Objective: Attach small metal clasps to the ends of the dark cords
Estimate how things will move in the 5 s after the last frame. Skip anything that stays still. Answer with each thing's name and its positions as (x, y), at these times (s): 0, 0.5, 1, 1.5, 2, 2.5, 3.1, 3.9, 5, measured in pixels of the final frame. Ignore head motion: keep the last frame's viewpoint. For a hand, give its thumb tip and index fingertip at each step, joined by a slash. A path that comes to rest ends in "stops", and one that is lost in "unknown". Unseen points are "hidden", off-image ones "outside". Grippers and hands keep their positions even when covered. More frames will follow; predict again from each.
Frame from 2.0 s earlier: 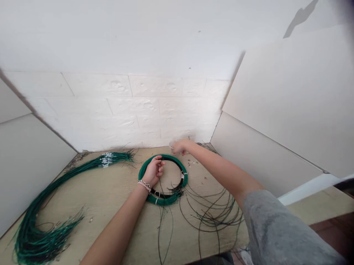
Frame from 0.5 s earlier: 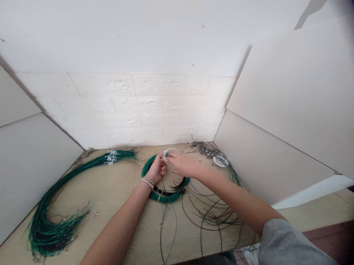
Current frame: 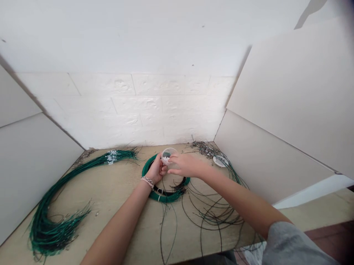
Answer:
small clear plastic cup: (169, 156) (168, 153) (179, 142) stops
thin dark cords: (161, 230) (161, 230) (161, 229) (161, 230) (161, 231) (161, 233) (160, 234) (161, 235) (158, 236)
left hand: (164, 153)/(168, 159) (162, 153)/(170, 159) (166, 157)/(171, 160) (166, 159)/(168, 160) (168, 157)/(172, 158) (176, 159)/(175, 162) (175, 164)/(177, 168) (179, 165)/(178, 170) (174, 159)/(181, 166)
right hand: (170, 172)/(168, 165) (171, 159)/(170, 160) (179, 146)/(180, 146) (177, 142)/(177, 143) (184, 154)/(182, 159) (183, 161)/(180, 163) (180, 164)/(179, 166) (183, 162)/(181, 165) (183, 162)/(182, 165)

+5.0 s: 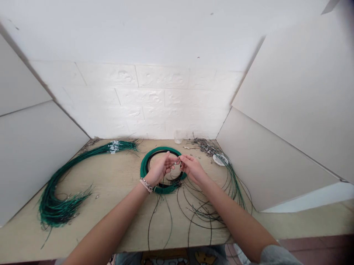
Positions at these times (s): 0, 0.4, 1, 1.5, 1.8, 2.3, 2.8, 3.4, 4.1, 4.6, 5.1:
left hand: (172, 153)/(179, 160) (179, 161)/(178, 164) (177, 160)/(179, 161) (179, 161)/(181, 160) (179, 162)/(181, 162) (178, 161)/(179, 165) (178, 161)/(178, 166) stops

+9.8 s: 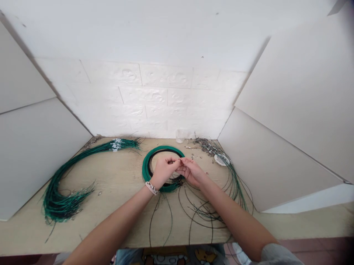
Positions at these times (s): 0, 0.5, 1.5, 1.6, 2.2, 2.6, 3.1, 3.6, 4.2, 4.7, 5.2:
thin dark cords: (150, 221) (150, 221) (151, 221) (151, 221) (151, 222) (153, 221) (155, 221) (155, 221) (159, 220) (156, 220) (156, 220)
right hand: (182, 160)/(180, 161) (181, 160)/(180, 162) (183, 157)/(180, 160) (184, 157)/(181, 160) (182, 158)/(181, 162) (186, 155)/(184, 159) (173, 167)/(174, 167) (181, 161)/(179, 163) (180, 160)/(177, 161) (181, 160)/(179, 164) (184, 158)/(182, 160)

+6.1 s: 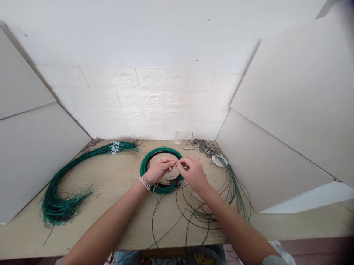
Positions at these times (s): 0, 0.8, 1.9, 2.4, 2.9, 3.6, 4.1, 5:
left hand: (176, 163)/(177, 164) (177, 165)/(177, 167) (176, 163)/(177, 164) (177, 163)/(176, 168) (177, 162)/(175, 167) (189, 145)/(185, 142) (186, 147)/(182, 144) (187, 141)/(181, 143)

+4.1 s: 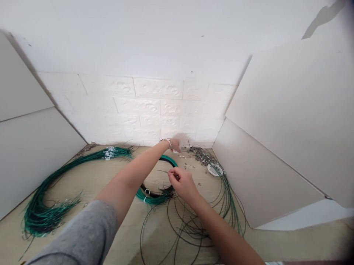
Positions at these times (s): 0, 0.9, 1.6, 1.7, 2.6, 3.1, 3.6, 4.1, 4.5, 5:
left hand: (182, 155)/(178, 152) (182, 148)/(177, 150) (178, 148)/(177, 148) (178, 148)/(177, 148) (178, 141)/(175, 143) (163, 149)/(168, 150) (165, 167)/(166, 163) (165, 166)/(165, 165) stops
right hand: (171, 174)/(168, 178) (169, 176)/(167, 179) (168, 176)/(167, 180) (168, 176)/(167, 179) (170, 174)/(167, 178) (169, 174)/(168, 176) (172, 171)/(171, 171) stops

